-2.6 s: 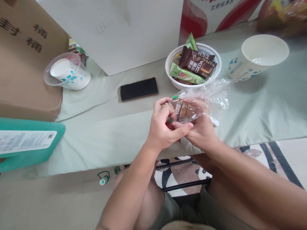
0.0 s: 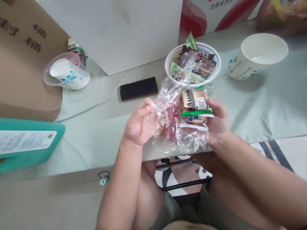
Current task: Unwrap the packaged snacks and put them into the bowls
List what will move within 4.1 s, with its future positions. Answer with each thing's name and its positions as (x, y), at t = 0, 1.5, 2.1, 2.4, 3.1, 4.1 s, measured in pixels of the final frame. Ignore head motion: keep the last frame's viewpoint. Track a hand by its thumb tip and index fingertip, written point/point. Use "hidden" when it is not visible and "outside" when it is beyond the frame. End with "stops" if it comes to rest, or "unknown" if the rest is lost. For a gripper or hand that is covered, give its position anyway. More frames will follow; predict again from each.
clear plastic wrap: (172, 115) (132, 106) (150, 115) (157, 145) (173, 151) (173, 151)
stack of small biscuit packets: (195, 107) (183, 118) (189, 115) (191, 109) (177, 111) (174, 110)
left hand: (154, 106)/(152, 112) (104, 98)/(113, 99) (135, 112)/(125, 102) (157, 114)/(154, 125) (183, 126)/(182, 116) (185, 125)/(179, 111)
right hand: (204, 95)/(183, 99) (192, 104)/(183, 97) (200, 101)/(189, 94) (203, 98)/(196, 92) (180, 119)/(179, 100) (187, 115)/(173, 100)

